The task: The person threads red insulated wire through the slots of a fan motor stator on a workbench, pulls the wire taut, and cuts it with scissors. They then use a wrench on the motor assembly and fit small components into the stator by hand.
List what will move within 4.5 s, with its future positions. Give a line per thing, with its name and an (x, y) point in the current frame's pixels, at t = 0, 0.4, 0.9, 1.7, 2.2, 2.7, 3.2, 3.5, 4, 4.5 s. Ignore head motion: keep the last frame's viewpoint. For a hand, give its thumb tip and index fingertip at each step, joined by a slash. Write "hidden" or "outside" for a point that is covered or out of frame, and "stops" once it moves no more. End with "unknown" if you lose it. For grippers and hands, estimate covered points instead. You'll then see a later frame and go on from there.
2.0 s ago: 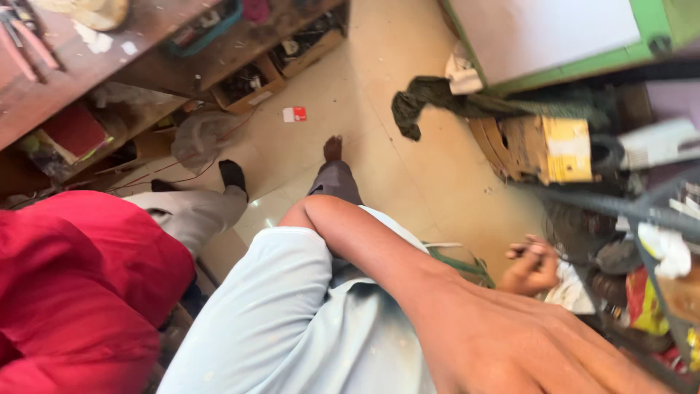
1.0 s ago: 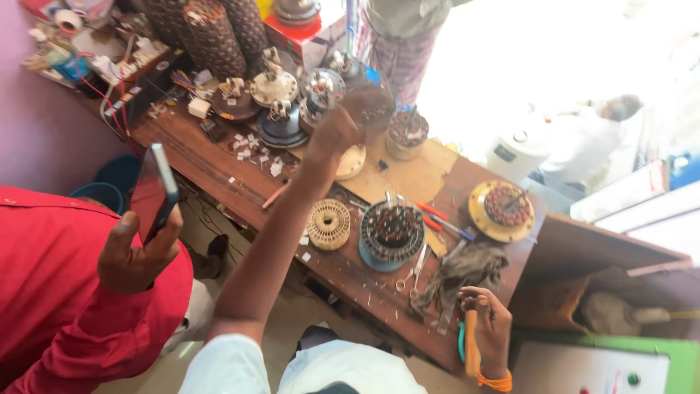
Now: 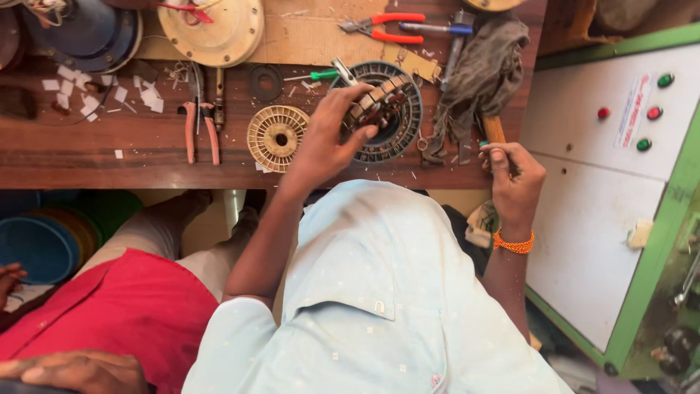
left hand: (373, 130)/(368, 88) (385, 122)/(377, 85) (383, 119)/(376, 91) (386, 110)/(378, 81) (389, 110)/(382, 88) (392, 107)/(382, 84) (390, 108)/(379, 81) (391, 108)/(382, 79) (392, 109)/(385, 76) (391, 119)/(382, 83)
right hand: (494, 146)/(487, 147) (434, 114)/(434, 99) (406, 110)/(397, 103) (423, 98)/(420, 90) (398, 103)/(407, 94) (417, 97)/(418, 97) (403, 122)/(418, 102) (405, 98)/(414, 94) (403, 70)/(410, 66) (390, 62)/(394, 61)

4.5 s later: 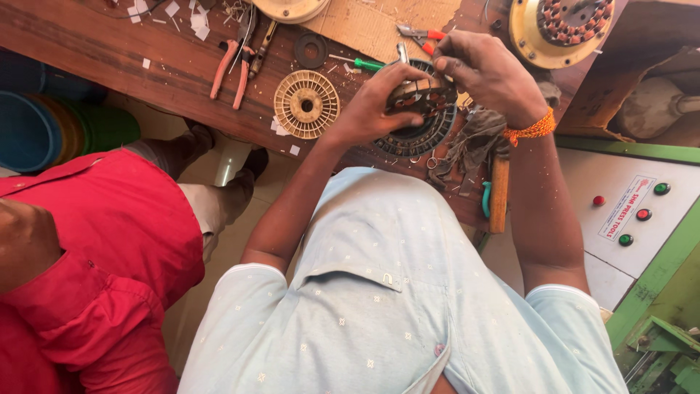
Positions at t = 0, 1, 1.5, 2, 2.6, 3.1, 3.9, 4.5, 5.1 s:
fan motor stator with copper coils and shaft: (420, 96) (418, 105) (421, 110) (425, 121) (420, 161) (418, 137) (411, 125) (413, 112) (413, 121)
left hand: (417, 116)/(422, 79) (424, 72)/(419, 78) (421, 74)/(413, 77) (426, 85)/(416, 83) (433, 139)/(422, 126) (432, 149)/(431, 130) (408, 140)/(405, 136) (403, 112)/(398, 110) (418, 140)/(404, 139)
right hand: (437, 61)/(440, 63) (446, 115)/(433, 89) (436, 120)/(431, 103) (449, 108)/(435, 109) (431, 142)/(437, 144) (438, 143)/(444, 143) (428, 127)/(433, 124) (413, 153)/(416, 126) (412, 155)/(419, 133)

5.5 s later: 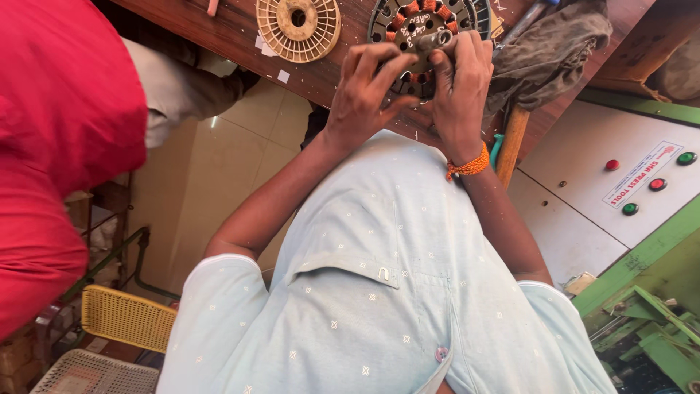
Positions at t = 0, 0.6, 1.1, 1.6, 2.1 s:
left hand: (417, 97)/(411, 57) (401, 103)/(408, 78) (412, 100)/(410, 66) (405, 105)/(407, 83) (400, 77)/(390, 51)
right hand: (433, 48)/(445, 57) (438, 53)/(439, 65) (456, 36)/(447, 51) (446, 34)/(445, 49) (497, 20)/(481, 38)

